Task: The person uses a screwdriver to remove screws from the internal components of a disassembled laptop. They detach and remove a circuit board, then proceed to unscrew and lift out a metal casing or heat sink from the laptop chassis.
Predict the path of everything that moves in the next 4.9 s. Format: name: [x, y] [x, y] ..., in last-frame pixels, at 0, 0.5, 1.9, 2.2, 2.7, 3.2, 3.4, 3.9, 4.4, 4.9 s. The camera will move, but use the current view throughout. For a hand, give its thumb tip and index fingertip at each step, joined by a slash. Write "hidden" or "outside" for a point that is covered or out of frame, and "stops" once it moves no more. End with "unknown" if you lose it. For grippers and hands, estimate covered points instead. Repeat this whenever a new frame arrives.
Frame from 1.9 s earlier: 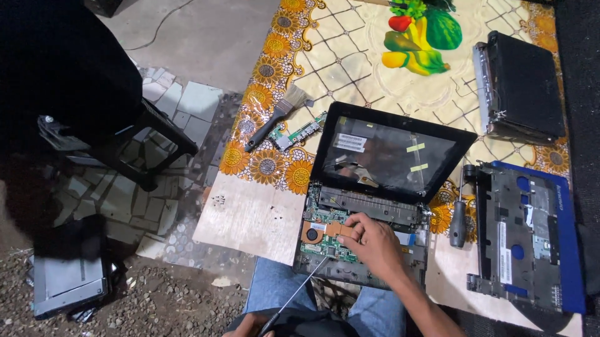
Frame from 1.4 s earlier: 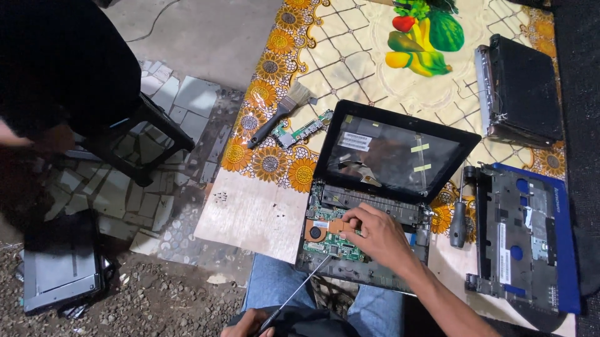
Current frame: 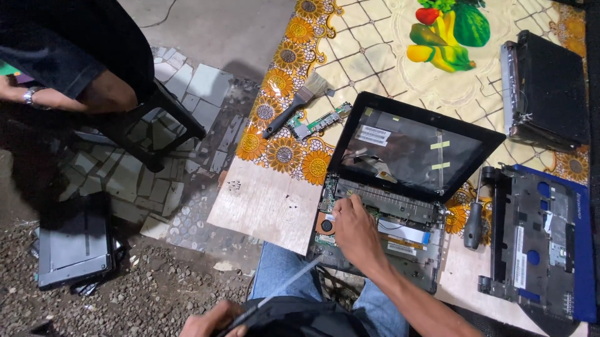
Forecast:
long black-handled screwdriver: [267, 300] [282, 272] [286, 270] [275, 252] [268, 236] [270, 237] [274, 233] [270, 240] [267, 241] [272, 246]
left hand: [250, 327]/[243, 325] [275, 297]/[269, 298] [276, 298]/[274, 290] [254, 279]/[258, 266] [246, 258]/[252, 241] [247, 254]/[251, 239] [255, 247]/[258, 235] [247, 260]/[249, 248] [246, 260]/[247, 246] [253, 264]/[254, 254]

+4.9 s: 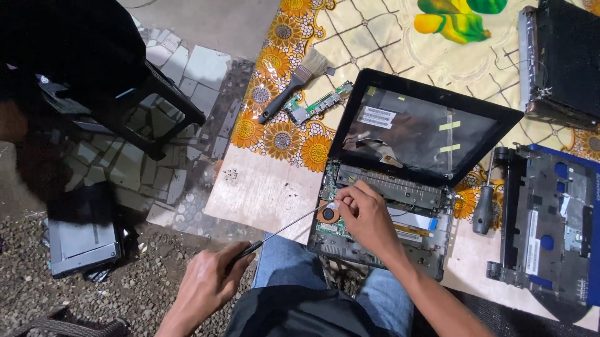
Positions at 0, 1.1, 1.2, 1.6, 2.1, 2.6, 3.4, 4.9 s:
long black-handled screwdriver: [270, 237] [274, 215] [274, 216] [270, 210] [278, 201] [275, 209] [286, 198] [284, 198]
copper heat sink with fan: [334, 213] [334, 213] [334, 213] [334, 213] [334, 213] [338, 212] [337, 213] [355, 193]
left hand: [251, 256]/[252, 245] [254, 247]/[261, 242] [256, 247]/[263, 242] [256, 239]/[262, 234] [268, 232]/[272, 231] [267, 238]/[272, 238] [279, 231]/[282, 227] [277, 230]/[282, 228]
right hand: [339, 201]/[339, 205] [336, 200]/[335, 200] [336, 201]/[335, 199] [339, 203]/[336, 199] [338, 207]/[339, 198] [334, 214]/[344, 208] [340, 222]/[343, 222] [377, 197]/[376, 194]

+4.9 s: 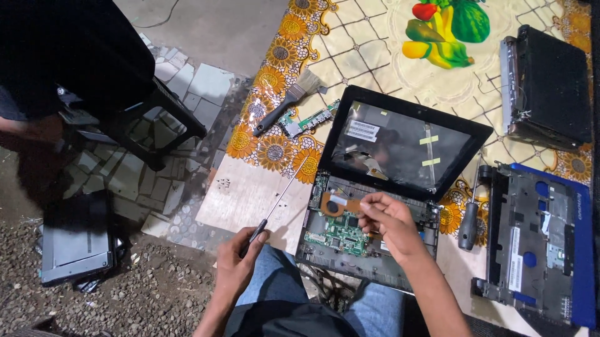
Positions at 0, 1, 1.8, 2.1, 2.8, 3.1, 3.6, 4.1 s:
long black-handled screwdriver: [274, 207] [233, 207] [295, 199] [291, 200] [290, 193] [351, 210] [357, 197] [369, 188]
copper heat sink with fan: [343, 205] [261, 150] stops
green motherboard: [343, 231] [343, 231] [344, 228] [344, 231] [340, 237] [341, 236] [346, 239] [345, 247]
left hand: [265, 237]/[270, 237] [229, 243]/[238, 240] [286, 239]/[282, 230] [283, 239]/[279, 231] [283, 233]/[278, 219] [322, 204]/[335, 200] [333, 200]/[322, 205] [332, 197]/[329, 198]
right hand: [363, 208]/[362, 206] [351, 187]/[348, 180] [362, 230]/[373, 214] [370, 222]/[366, 220] [367, 223]/[361, 219] [364, 225]/[361, 220] [363, 222]/[362, 220] [360, 228]/[358, 226]

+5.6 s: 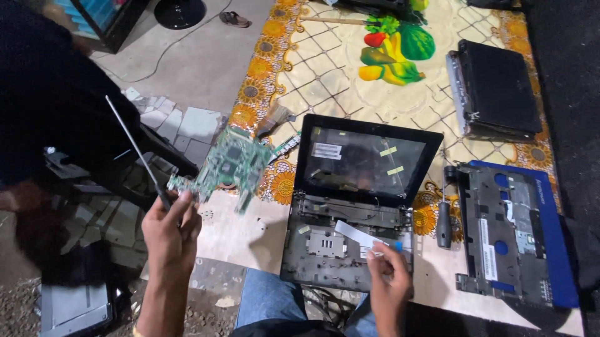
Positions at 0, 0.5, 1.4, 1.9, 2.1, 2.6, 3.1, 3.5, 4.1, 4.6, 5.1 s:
long black-handled screwdriver: [142, 157] [218, 109] [295, 217] [295, 216] [294, 216] [294, 219] [292, 216] [288, 220] [293, 218] [296, 219] [333, 220]
green motherboard: [232, 166] [273, 119] [278, 129] stops
wide white ribbon cable: [364, 238] [362, 239] [359, 244] [386, 241] [450, 203] [425, 199] stops
left hand: [189, 194]/[181, 202] [248, 131]/[242, 135] [292, 256]/[282, 242] [287, 256]/[283, 244] [287, 256]/[282, 243] [286, 256]/[282, 244] [288, 255]/[284, 244] [287, 254]/[282, 245] [287, 255]/[284, 245] [286, 253]/[283, 244] [307, 242]/[305, 226]
right hand: [370, 256]/[373, 246] [362, 249]/[365, 247] [351, 247]/[353, 243] [387, 239]/[386, 231] [453, 192]/[456, 190] [431, 211]/[429, 207] [443, 257]/[428, 263] [416, 252]/[414, 250] [394, 249]/[395, 245] [352, 239]/[350, 225] [354, 241]/[352, 229]

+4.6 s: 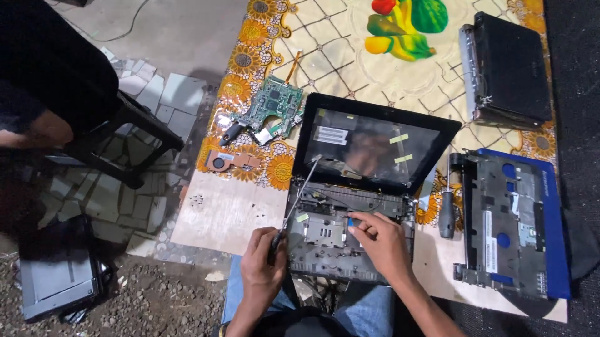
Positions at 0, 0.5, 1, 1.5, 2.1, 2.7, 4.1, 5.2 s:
long black-handled screwdriver: [293, 207] [332, 209] [335, 218] [328, 202] [277, 199] [337, 244] [344, 227] [343, 228]
small blue tape piece: hidden hidden hidden hidden hidden hidden [406, 222] [425, 205]
narrow blue-tipped ribbon strip: [351, 222] [351, 223] [352, 225] [353, 226] [352, 234] [352, 238] stops
left hand: [282, 244]/[279, 233] [305, 232]/[303, 215] [301, 234]/[307, 220] [296, 233]/[297, 220] [294, 243]/[299, 240] [312, 261]/[321, 242] [312, 256]/[316, 242] [312, 256]/[316, 244]
right hand: [352, 229]/[350, 214] [353, 230]/[351, 218] [355, 232]/[354, 221] [355, 232]/[355, 225] [354, 235]/[355, 232] [356, 238]/[353, 234] [418, 224]/[425, 219] [356, 241]/[356, 240]

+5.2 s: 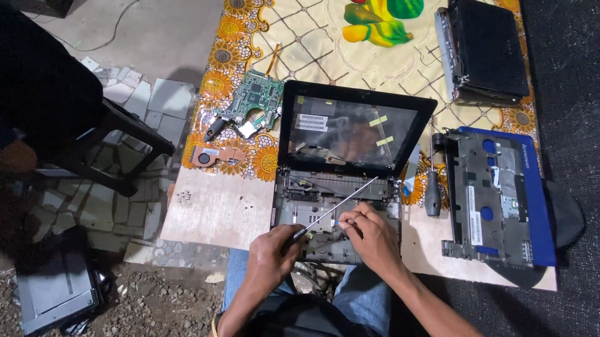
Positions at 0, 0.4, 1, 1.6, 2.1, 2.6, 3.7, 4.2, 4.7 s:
narrow blue-tipped ribbon strip: [340, 223] [349, 225] [340, 224] [340, 224] [384, 204] [406, 191] [412, 195] stops
right hand: [343, 224]/[343, 223] [351, 225]/[349, 217] [348, 224]/[347, 222] [344, 224]/[359, 216] [389, 205]/[391, 202] [420, 200]/[413, 196] unknown

